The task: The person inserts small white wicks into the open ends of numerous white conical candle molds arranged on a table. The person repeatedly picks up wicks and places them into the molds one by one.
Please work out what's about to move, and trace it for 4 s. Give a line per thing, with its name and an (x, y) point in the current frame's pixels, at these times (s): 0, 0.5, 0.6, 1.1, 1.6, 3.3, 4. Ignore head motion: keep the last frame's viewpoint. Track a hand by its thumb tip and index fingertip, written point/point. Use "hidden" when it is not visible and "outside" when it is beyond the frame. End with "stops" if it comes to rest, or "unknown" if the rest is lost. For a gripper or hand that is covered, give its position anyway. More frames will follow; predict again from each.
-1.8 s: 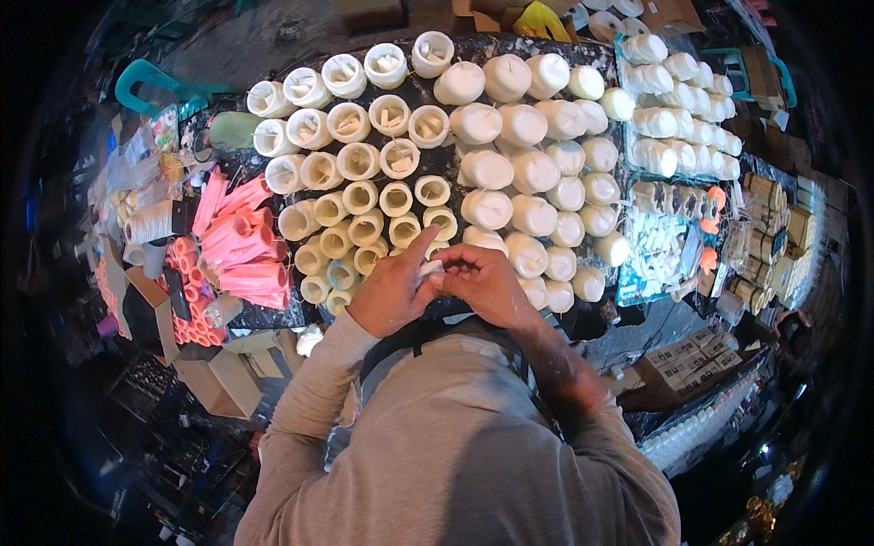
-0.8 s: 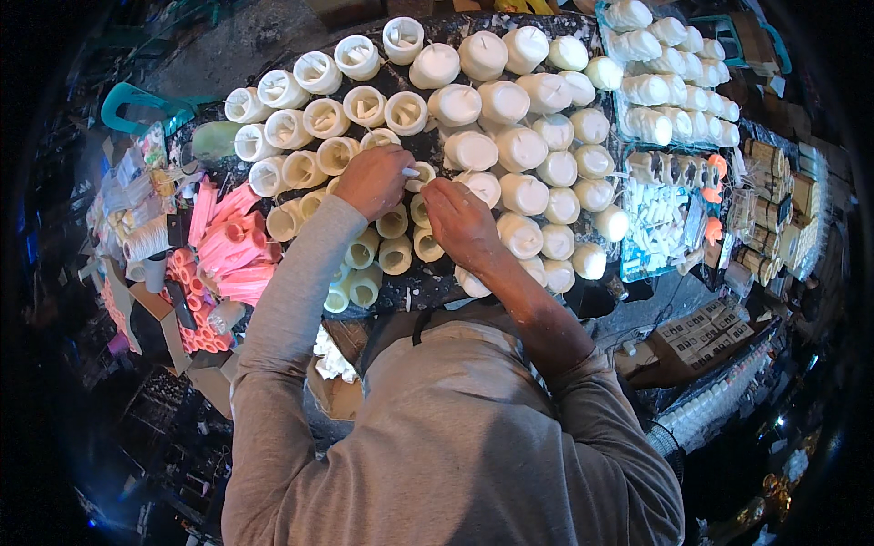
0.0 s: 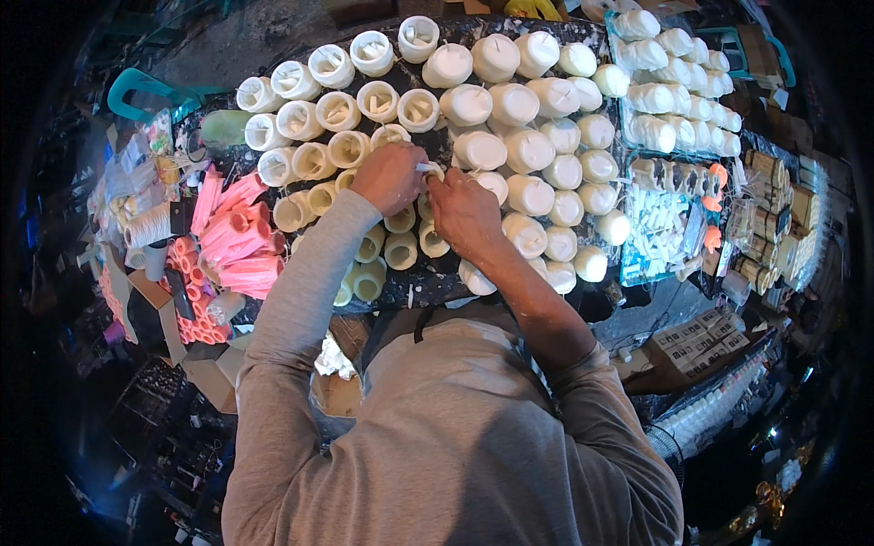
bunch of small white wax sticks: (425, 167) (426, 167) (427, 168) (427, 234) (389, 265) (397, 279) hidden
small white wax stick: hidden hidden hidden hidden (406, 254) hidden (452, 205)
left hand: (410, 176)/(417, 168) (413, 175)/(416, 169) (413, 176)/(417, 169) (412, 243)/(423, 192) (407, 268)/(408, 252) (419, 276)/(423, 282) (383, 186)/(383, 175)
right hand: (436, 200)/(437, 193) (431, 207)/(436, 199) (432, 209)/(438, 201) (423, 250)/(422, 228) (426, 252)/(428, 254) (427, 281)/(416, 266) (452, 216)/(455, 204)

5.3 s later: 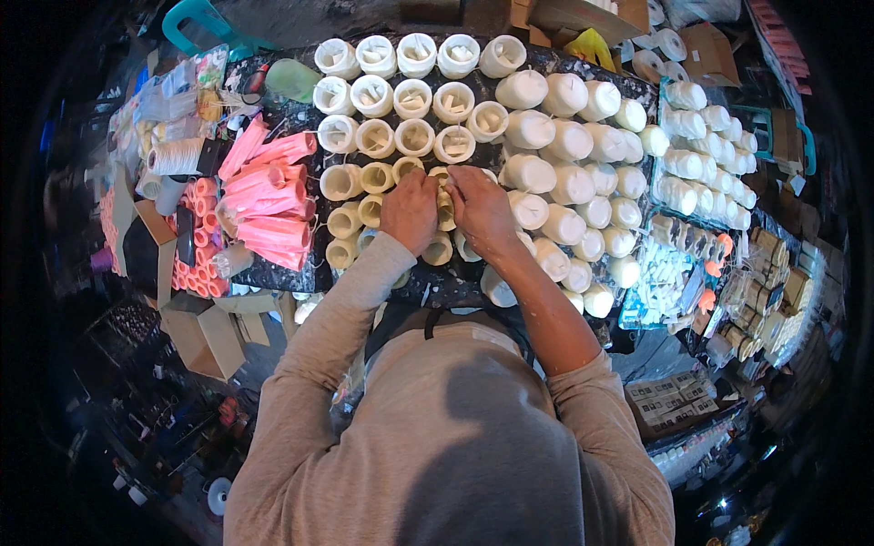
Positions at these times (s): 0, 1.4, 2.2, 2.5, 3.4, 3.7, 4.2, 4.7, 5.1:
small white wax stick: hidden (470, 227) (469, 203) (468, 204) hidden hidden hidden hidden hidden
left hand: (432, 196)/(430, 190) (419, 216)/(427, 194) (423, 190)/(427, 181) (421, 190)/(425, 181) (426, 183)/(428, 177) (428, 180)/(431, 173) (434, 179)/(434, 174) (427, 188)/(421, 186) (475, 261)/(469, 253)
right hand: (450, 188)/(450, 172) (472, 239)/(474, 224) (475, 213)/(477, 197) (476, 213)/(480, 200) (443, 210)/(446, 199) (445, 198)/(446, 194) (452, 212)/(452, 203) (622, 284)/(623, 276) (647, 260)/(662, 257)

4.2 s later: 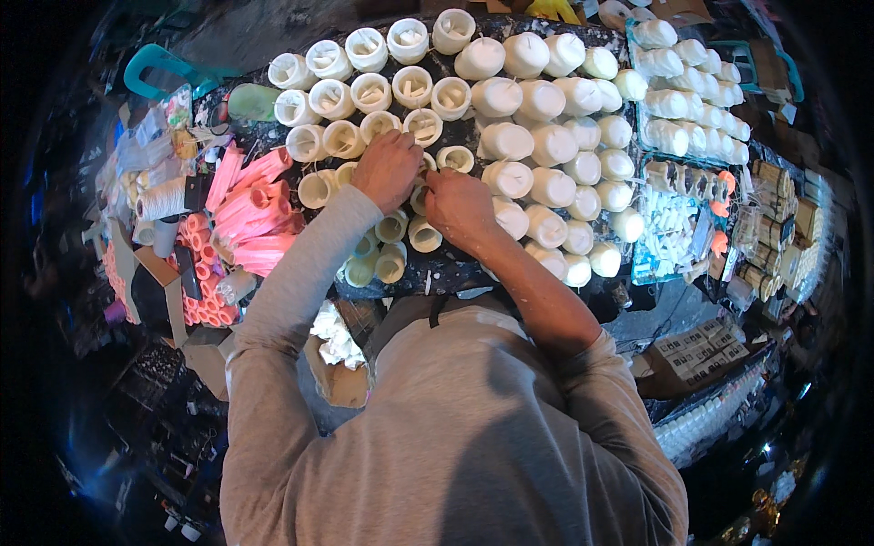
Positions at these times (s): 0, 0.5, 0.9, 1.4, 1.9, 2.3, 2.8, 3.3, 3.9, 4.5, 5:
bunch of small white wax sticks: hidden hidden hidden hidden hidden (649, 227) (636, 242) (624, 266) (612, 275) (617, 271) (653, 266)
left hand: (411, 167)/(410, 162) (406, 177)/(399, 177) (467, 240)/(459, 234) (635, 269)/(632, 258) (653, 214)/(641, 204) (654, 204)/(659, 215) (643, 226)/(644, 222) (633, 248)/(633, 248) (618, 250)/(621, 260) (618, 243)/(630, 247) (663, 230)/(670, 255)
right hand: (434, 196)/(434, 187) (625, 239)/(625, 231) (650, 211)/(666, 205) (646, 213)/(657, 203) (649, 217)/(655, 210) (669, 240)/(671, 227) (653, 211)/(662, 198) (653, 205)/(663, 197) (652, 188)/(665, 186) (649, 202)/(653, 196) (666, 249)/(661, 238)

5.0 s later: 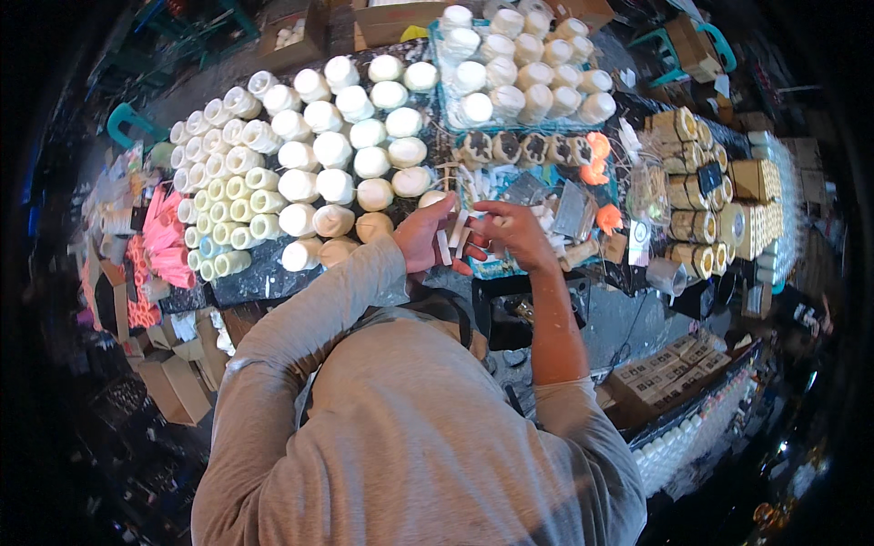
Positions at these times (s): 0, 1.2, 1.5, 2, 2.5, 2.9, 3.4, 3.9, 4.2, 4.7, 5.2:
bunch of small white wax sticks: (451, 239) (485, 242) (396, 261) (257, 294) (219, 294) (181, 238) (190, 207) (176, 226) (182, 221) (173, 215) hidden
small white wax stick: hidden hidden hidden hidden hidden hidden hidden hidden (186, 230) (204, 190) (212, 181)
left hand: (446, 194)/(480, 224) (489, 211)/(500, 233) (414, 232)/(429, 239) (252, 266)/(265, 265) (213, 262)/(225, 267) (175, 213)/(187, 215) (185, 184)/(193, 184) (171, 209)/(176, 203) (183, 215)/(186, 211) (179, 204)/(185, 203) (204, 191)/(205, 186)
right hand: (483, 222)/(482, 214) (492, 234)/(492, 224) (383, 259)/(374, 236) (250, 264)/(253, 252) (207, 269)/(209, 260) (203, 188)/(205, 180) (200, 176)/(190, 176) (173, 226)/(172, 214) (183, 236)/(184, 225) (202, 193)/(207, 185) (214, 184)/(218, 174)

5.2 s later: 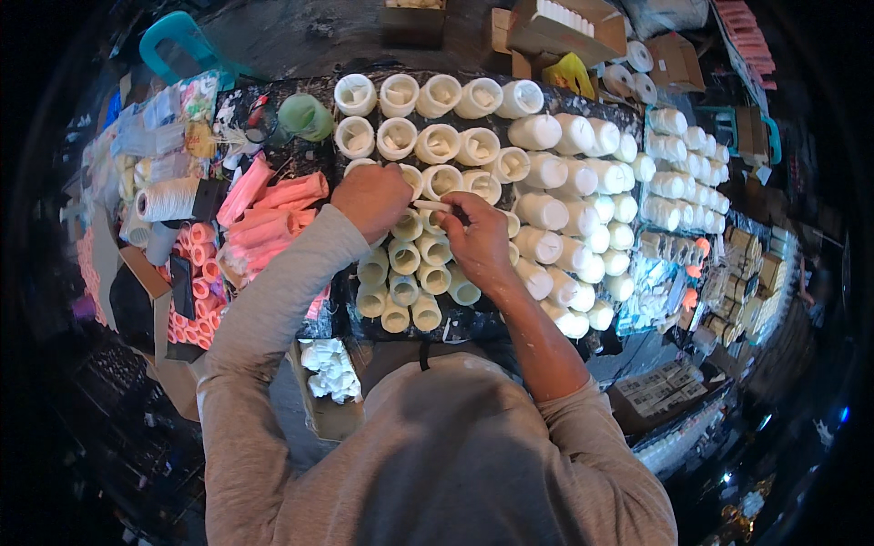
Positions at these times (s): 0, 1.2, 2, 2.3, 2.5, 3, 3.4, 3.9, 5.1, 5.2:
bunch of small white wax sticks: hidden hidden (368, 268) hidden hidden hidden hidden (327, 226) (346, 274) (344, 269)
small white wax stick: hidden hidden (388, 259) (399, 271) (459, 198) (397, 196) (418, 137) (403, 157) hidden hidden
left hand: (388, 203)/(388, 194) (387, 196)/(381, 189) (371, 275)/(370, 262) (369, 279)/(366, 266) (341, 208)/(336, 197) (386, 211)/(384, 193) (358, 206)/(349, 196) (347, 212)/(347, 204) (342, 258)/(346, 246) (339, 256)/(344, 244)
right hand: (442, 213)/(445, 198) (407, 237)/(410, 214) (385, 268)/(389, 253) (411, 274)/(416, 260) (447, 205)/(458, 196) (406, 203)/(407, 186) (411, 148)/(420, 128) (403, 170)/(404, 158) (375, 278)/(354, 257) (377, 276)/(355, 257)

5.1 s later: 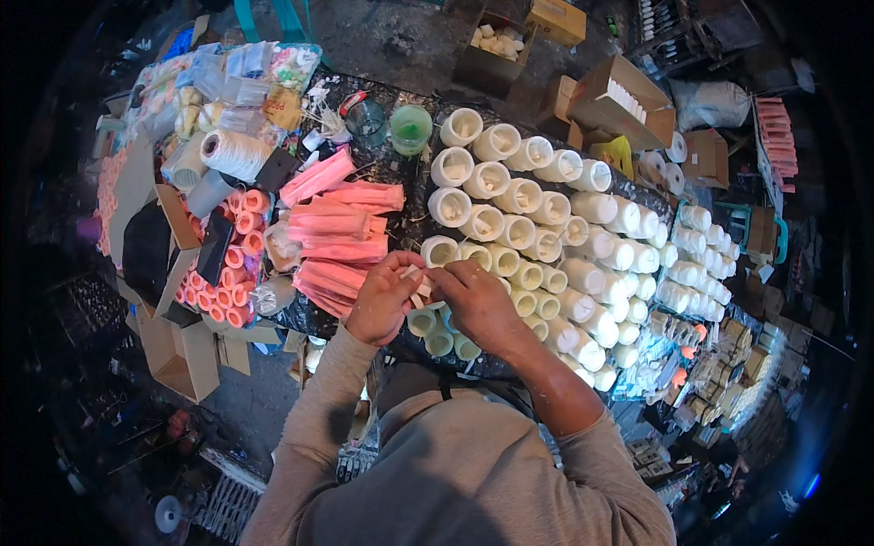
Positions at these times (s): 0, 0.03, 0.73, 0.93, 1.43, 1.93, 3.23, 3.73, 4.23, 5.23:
bunch of small white wax sticks: (415, 284) (415, 279) (400, 295) (410, 294) hidden hidden (423, 275) (435, 266) (442, 261) hidden
left hand: (416, 268)/(421, 258) (415, 265)/(419, 255) (399, 286)/(398, 271) (405, 280)/(406, 271) (453, 258)/(445, 248) (431, 248)/(426, 245) (424, 248)/(441, 245) (422, 243)/(434, 244) (422, 242)/(431, 245) (433, 243)/(429, 236)
right hand: (444, 295)/(431, 270) (445, 293)/(431, 270) (488, 116)/(467, 101) (449, 241)/(441, 216) (483, 286)/(486, 272) (451, 263)/(455, 248) (423, 285)/(425, 268) (449, 268)/(451, 252) (445, 276)/(447, 247) (474, 305)/(466, 284)

